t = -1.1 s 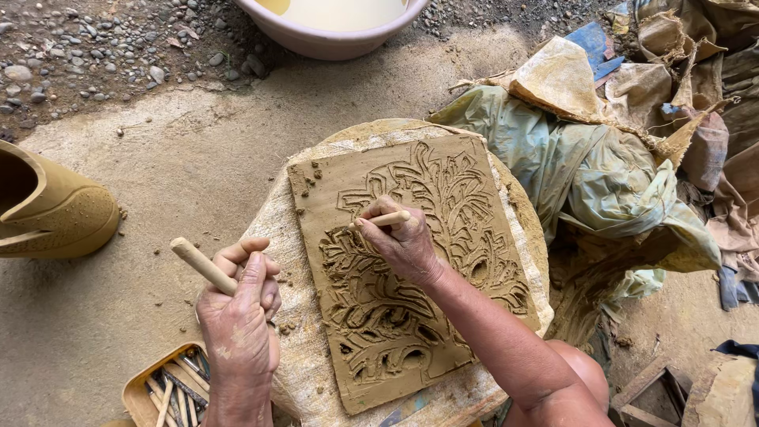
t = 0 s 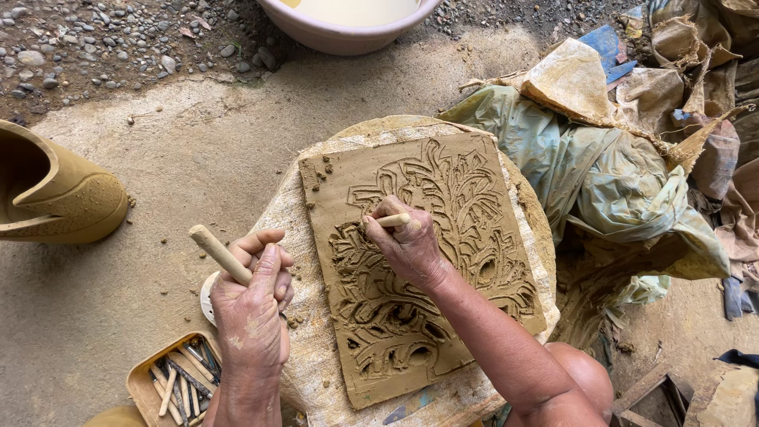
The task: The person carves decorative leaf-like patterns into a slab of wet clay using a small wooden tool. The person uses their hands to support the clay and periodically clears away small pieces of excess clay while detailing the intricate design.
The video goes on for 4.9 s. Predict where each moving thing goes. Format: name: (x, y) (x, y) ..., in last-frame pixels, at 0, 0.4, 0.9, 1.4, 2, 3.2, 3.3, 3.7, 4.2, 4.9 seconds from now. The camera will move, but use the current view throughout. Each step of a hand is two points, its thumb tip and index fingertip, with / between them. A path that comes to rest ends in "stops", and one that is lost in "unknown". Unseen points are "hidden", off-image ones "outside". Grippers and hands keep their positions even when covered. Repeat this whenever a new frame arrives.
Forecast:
light wooden carving tool: (387, 222) (379, 219) (392, 217) (395, 240) (394, 227) (357, 204) (350, 205) (382, 211) (399, 233) (398, 230)
thick clay-stained wooden-handled tool: (232, 264) (235, 264) (273, 260) (315, 283) (242, 259) (271, 255) (272, 257) (293, 266) (309, 286) (245, 259)
left hand: (273, 250)/(278, 238) (278, 246)/(284, 234) (318, 249)/(313, 237) (335, 254)/(326, 240) (254, 251)/(246, 234) (281, 262)/(265, 221) (282, 261)/(271, 222) (325, 247)/(310, 220) (330, 253)/(322, 238) (242, 236)/(237, 221)
right hand: (366, 218)/(375, 225) (362, 216)/(375, 227) (364, 208)/(371, 225) (372, 243)/(369, 235) (373, 223)/(377, 230) (354, 211)/(367, 220) (351, 211)/(364, 221) (357, 213)/(363, 225) (378, 238)/(376, 236) (380, 234)/(377, 235)

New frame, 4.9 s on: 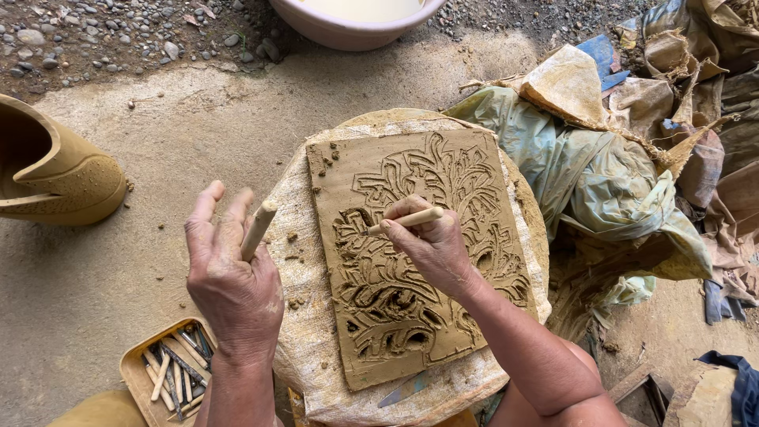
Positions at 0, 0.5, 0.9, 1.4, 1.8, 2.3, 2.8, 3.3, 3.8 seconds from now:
light wooden carving tool: (403, 221) (391, 242) (377, 243) (378, 263) (368, 294) (396, 269) (380, 299) (362, 305) (359, 302)
thick clay-stained wooden-handled tool: (253, 241) (279, 243) (287, 241) (286, 240) (287, 240) (304, 246) (259, 234) (271, 238) (274, 238)
left hand: (251, 218)/(247, 203) (287, 247)/(274, 233) (297, 246)/(279, 228) (298, 248)/(279, 227) (298, 252)/(279, 228) (333, 250)/(334, 231) (270, 237)/(262, 211) (292, 239)/(278, 220) (291, 237)/(278, 215)
right hand: (386, 224)/(382, 225) (369, 244)/(368, 245) (359, 244)/(365, 245) (359, 258)/(362, 255) (359, 285)/(359, 278) (374, 272)/(372, 256) (365, 284)/(365, 279) (355, 292)/(349, 270) (352, 295)/(349, 280)

